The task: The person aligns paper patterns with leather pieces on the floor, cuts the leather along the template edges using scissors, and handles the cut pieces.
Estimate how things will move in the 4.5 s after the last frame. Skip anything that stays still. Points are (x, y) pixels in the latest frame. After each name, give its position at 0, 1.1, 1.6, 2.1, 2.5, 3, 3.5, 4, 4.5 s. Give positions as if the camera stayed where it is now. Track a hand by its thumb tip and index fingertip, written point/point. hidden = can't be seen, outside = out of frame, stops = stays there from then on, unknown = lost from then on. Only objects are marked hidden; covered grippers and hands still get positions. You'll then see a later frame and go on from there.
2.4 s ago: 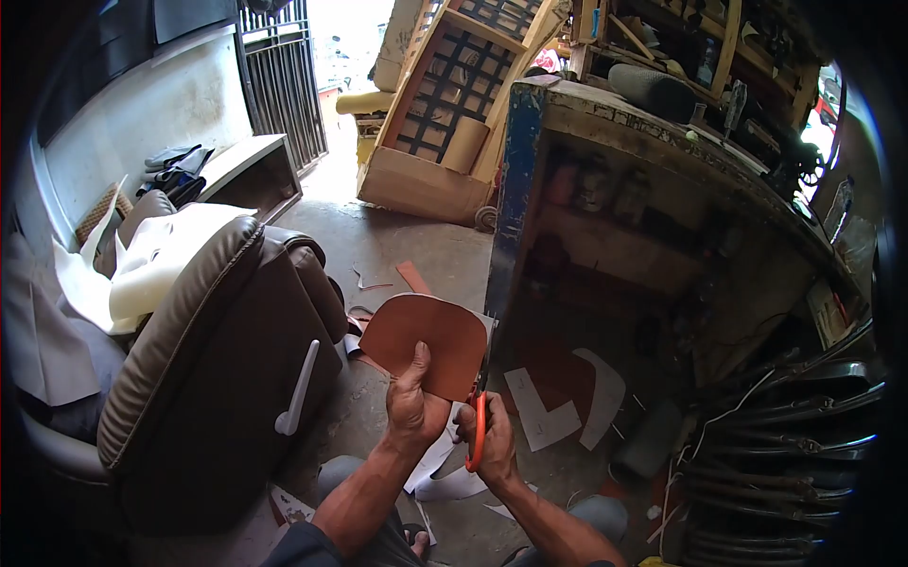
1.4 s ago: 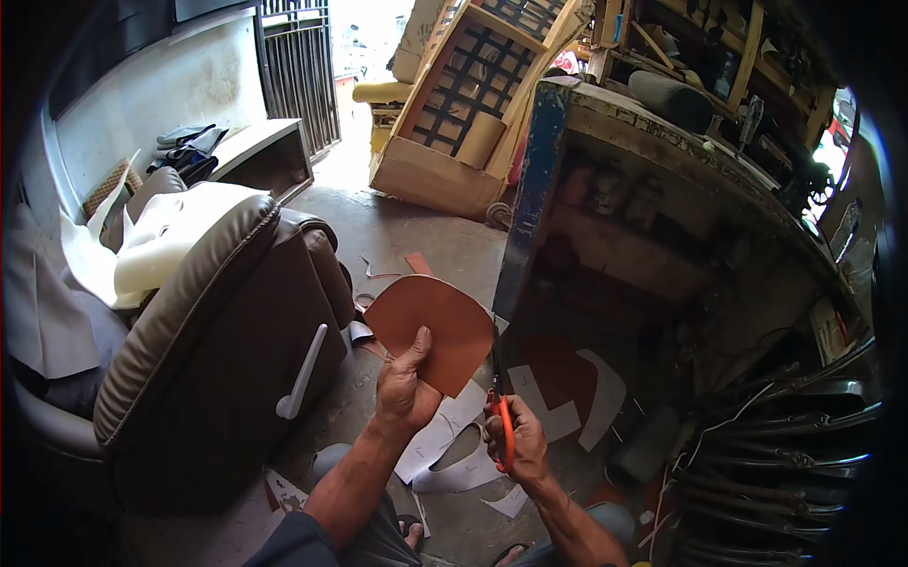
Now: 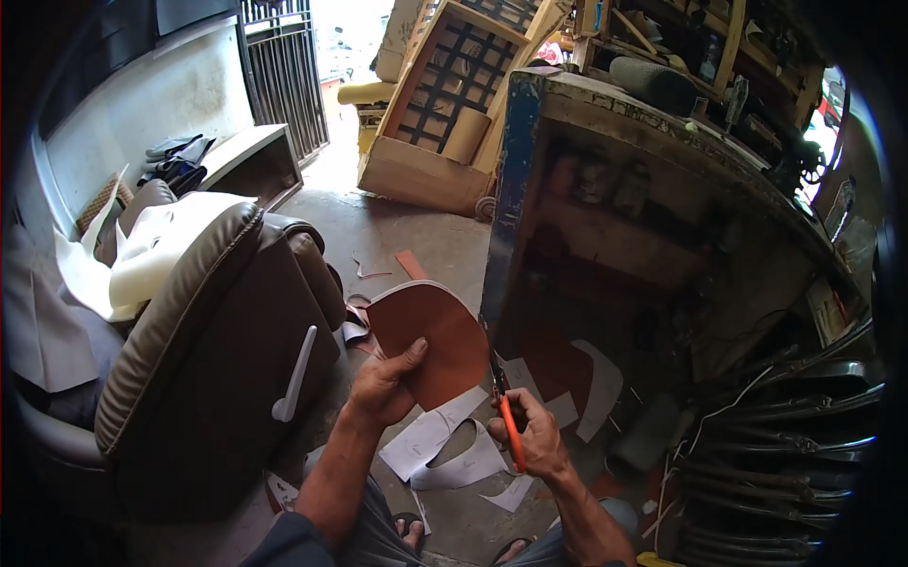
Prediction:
orange-handled scissors: (502, 397) (516, 399) (521, 396) (535, 396) (560, 393) (544, 404) (541, 402) (554, 399) (581, 463)
rounded brown leather piece: (428, 342) (446, 365) (454, 377) (450, 382) (453, 387) (464, 396) (464, 396) (459, 395) (406, 399)
left hand: (420, 344)/(433, 318) (438, 366)/(454, 340) (445, 377)/(460, 352) (440, 379)/(456, 355) (444, 387)/(461, 361) (456, 396)/(471, 370) (457, 395)/(473, 369) (451, 393)/(467, 370) (400, 399)/(411, 381)
right hand: (488, 420)/(499, 406) (495, 432)/(515, 399) (499, 429)/(522, 396) (518, 429)/(536, 403) (543, 429)/(570, 394) (523, 448)/(557, 402) (523, 445)/(552, 404) (538, 437)/(563, 403) (586, 481)/(596, 462)

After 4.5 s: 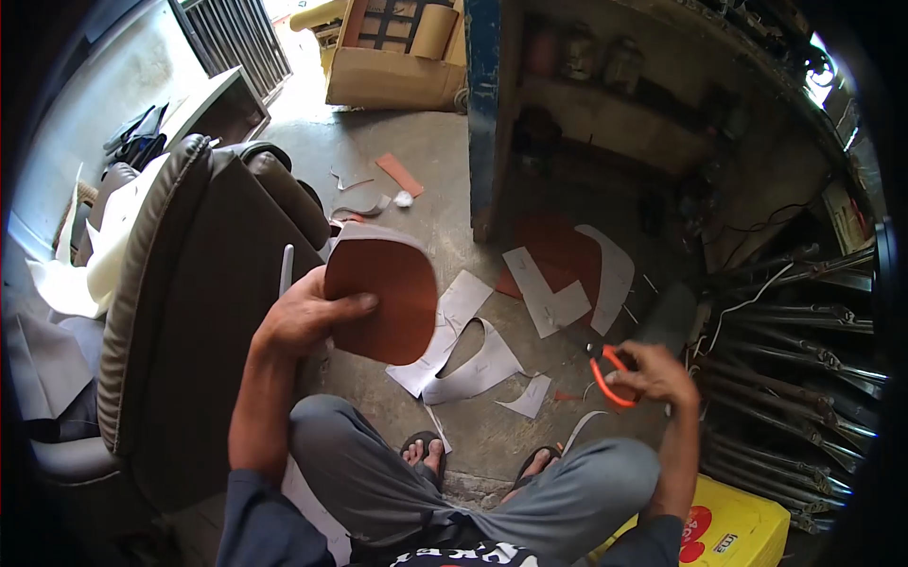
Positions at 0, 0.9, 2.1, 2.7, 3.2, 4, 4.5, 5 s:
orange-handled scissors: (602, 360) (579, 393) stops
rounded brown leather piece: (383, 299) (421, 373) (475, 390) (476, 389) (509, 375) (478, 392) stops
rounded white pattern piece: hidden hidden hidden hidden (471, 392) (398, 339) (381, 328) (381, 328)
long white-backed leather sheet: (433, 354) (443, 352) (469, 345) stops
thin curved leather sliver: hidden (475, 342) (475, 342) (475, 342) (475, 342) (475, 342) (474, 341) (396, 299)
left hand: (374, 300)/(388, 277) (411, 373)/(410, 368) (454, 383)/(451, 381) (453, 380)/(450, 380) (455, 380)/(450, 381) (379, 335)/(377, 337) (456, 348)/(462, 334) (425, 346)/(422, 334)
right hand: (609, 381)/(617, 358) (501, 400)/(505, 386) (494, 393)/(500, 390) (498, 390)/(505, 391) (532, 378)/(534, 377) (499, 391)/(500, 391) stops

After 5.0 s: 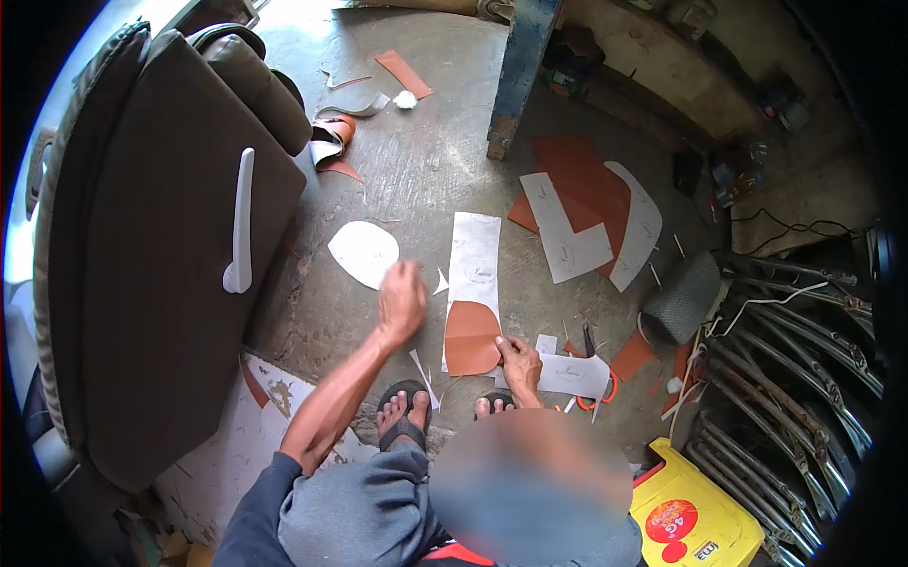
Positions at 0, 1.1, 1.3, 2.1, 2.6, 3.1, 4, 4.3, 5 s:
orange-handled scissors: (592, 353) (592, 353) (592, 353) (592, 353) (592, 353) (592, 353) (592, 353) (592, 353) (594, 375)
rounded brown leather piece: (472, 337) (467, 334) (469, 334) (470, 335) (473, 335) (472, 336) (473, 338) (489, 323) (492, 316)
long white-backed leather sheet: (474, 283) (474, 283) (474, 283) (474, 283) (474, 283) (474, 283) (478, 285) (457, 276) (456, 275)
left hand: (418, 281)/(416, 265) (443, 347)/(446, 326) stops
right hand: (500, 339)/(504, 340) (495, 338)/(500, 339) (496, 339)/(500, 341) (499, 340)/(504, 339) (500, 339)/(504, 338) (501, 340)/(508, 341) (495, 346)/(506, 338) (513, 312)/(513, 302) (593, 393)/(607, 383)

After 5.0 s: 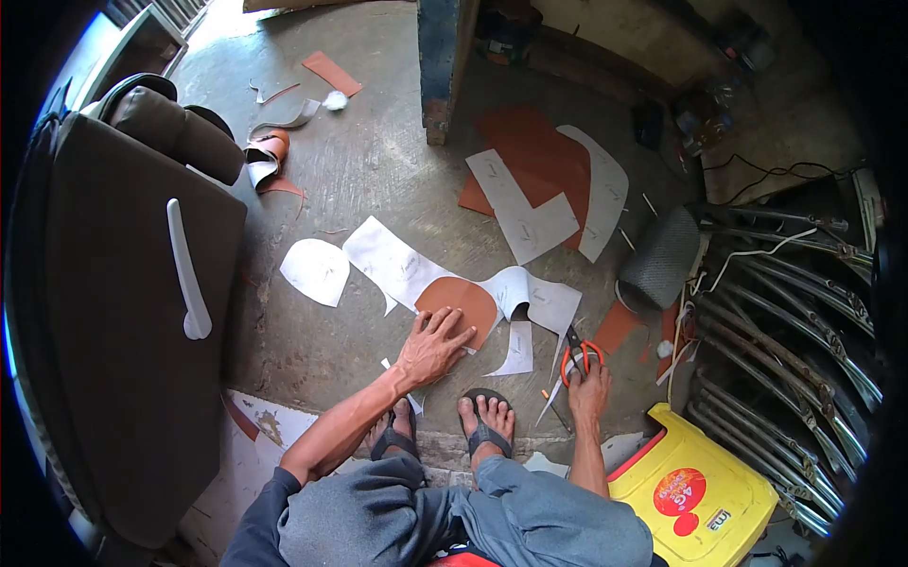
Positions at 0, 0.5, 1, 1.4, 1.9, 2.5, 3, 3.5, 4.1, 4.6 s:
orange-handled scissors: (577, 352) (557, 392) (528, 361) (508, 381) (504, 377) (504, 384) (500, 377) (498, 373) (502, 367) (505, 368)
rounded brown leather piece: (457, 312) (458, 311) (457, 311) (457, 311) (456, 309) (470, 319) (470, 320) (470, 321) (470, 326) (467, 330)
long white-backed leather sheet: (413, 278) (413, 278) (413, 278) (413, 278) (411, 274) (419, 299) stops
left hand: (461, 354)/(473, 331) (462, 353)/(473, 331) (461, 349)/(471, 331) (461, 348)/(471, 331) (463, 344)/(481, 322) (485, 351)/(500, 325) (489, 356)/(502, 331) (489, 357)/(501, 334) (487, 359)/(501, 336) (476, 363)/(495, 344)
right hand: (578, 372)/(592, 359) (540, 409)/(551, 410) (500, 376)/(514, 383) (497, 386)/(505, 397) (499, 389)/(498, 403) (502, 387)/(493, 405) (493, 380)/(483, 400) (491, 375)/(482, 399) (493, 370)/(488, 389) (496, 373)/(493, 390)

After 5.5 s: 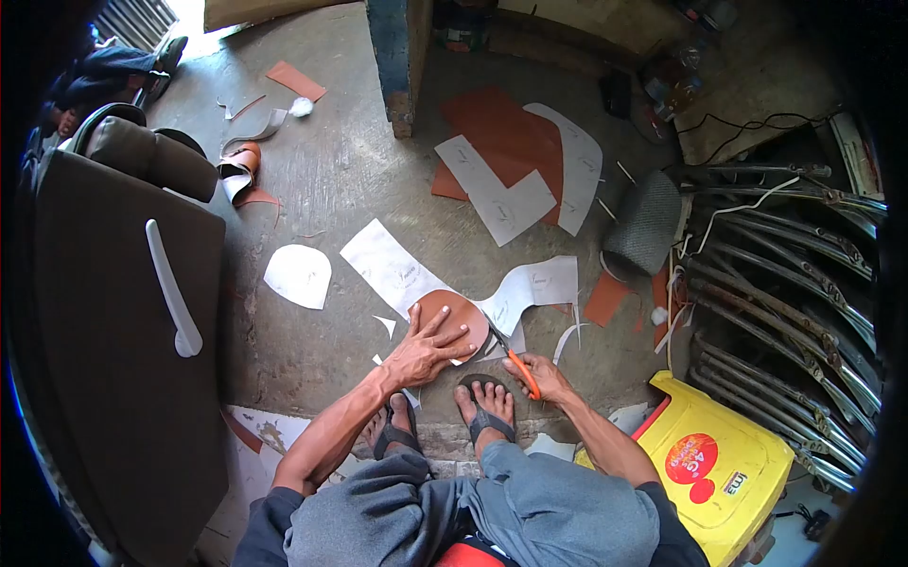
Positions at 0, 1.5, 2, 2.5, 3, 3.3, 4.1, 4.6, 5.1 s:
orange-handled scissors: (509, 354) (499, 344) (492, 338) (491, 331) (491, 318) (491, 325) (476, 356) (466, 355) (477, 348)
rounded brown leather piece: (450, 325) (445, 333) (442, 335) (439, 336) (437, 337) (429, 336) (415, 338) stops
long white-backed leather sheet: (411, 286) (420, 284) (420, 284) (419, 285) (419, 284) (423, 281) (445, 289) stops
left hand: (449, 360)/(473, 347) (425, 369)/(462, 366) (423, 371)/(453, 372) (423, 372)/(449, 374) (417, 371)/(445, 376) (405, 375)/(434, 377) (453, 351)/(447, 325) (440, 348)/(436, 323) (436, 350)/(437, 328)
right hand: (504, 361)/(509, 372) (490, 352)/(503, 352) (487, 345)/(501, 348) (486, 345)/(506, 342) (490, 332)/(514, 324) (490, 342)/(510, 335) (478, 363)/(482, 380) (460, 362)/(470, 378) (470, 362)/(488, 366)

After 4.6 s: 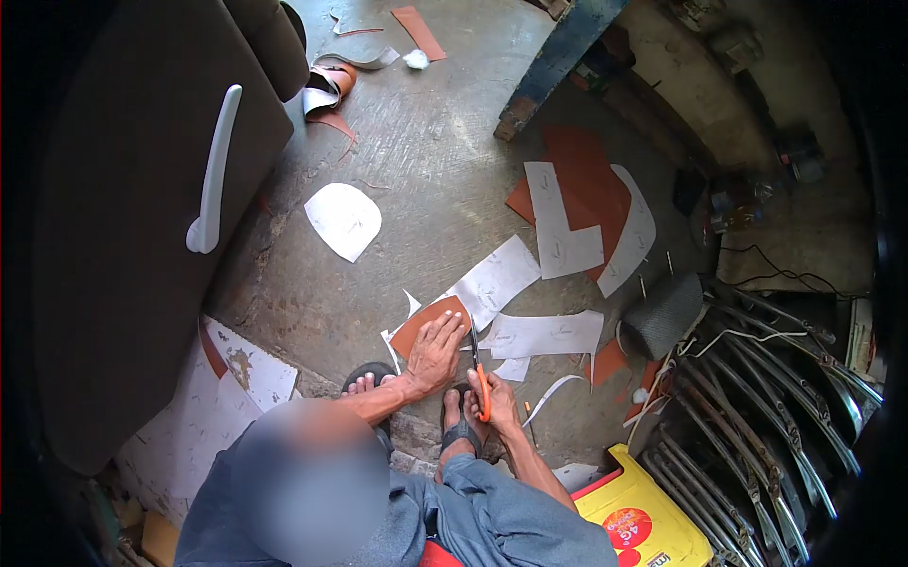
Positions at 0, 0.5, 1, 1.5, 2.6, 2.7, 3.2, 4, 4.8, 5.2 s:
orange-handled scissors: (478, 366) (487, 362) (486, 353) (481, 341) (561, 393) (545, 388) (475, 363) (520, 380) (537, 405) (537, 405)
rounded brown leather piece: (428, 329) (429, 328) (428, 328) (428, 329) (433, 308) (428, 318) (371, 275) (448, 256) (429, 319) (430, 320)
long white-backed leather sheet: (481, 296) (483, 298) (484, 300) (487, 299) (593, 348) (577, 341) (484, 320) (620, 406) (607, 380) (558, 374)
brown leather scrap: (606, 363) (606, 363) (606, 363) (606, 363) (606, 363) (606, 363) (606, 363) (606, 363) (646, 390) (602, 384)
small white cotton wad: (640, 395) (640, 395) (640, 395) (640, 395) (640, 395) (640, 395) (640, 395) (640, 395) (646, 376) (601, 376)
left hand: (454, 349)/(463, 325) (450, 350)/(461, 330) (448, 350)/(461, 331) (445, 347)/(458, 333) (432, 334)/(456, 323) (424, 343)/(448, 336) (354, 291)/(364, 273) (422, 275)/(443, 260) (417, 354)/(444, 343) (422, 356)/(446, 343)
right hand: (472, 371)/(472, 387) (477, 373)/(489, 382) (475, 363)/(488, 371) (470, 351)/(487, 357) (571, 378)/(562, 386) (537, 391)/(532, 402) (469, 367)/(470, 370) (515, 391)/(529, 390) (630, 374)/(640, 378) (562, 380)/(598, 371)

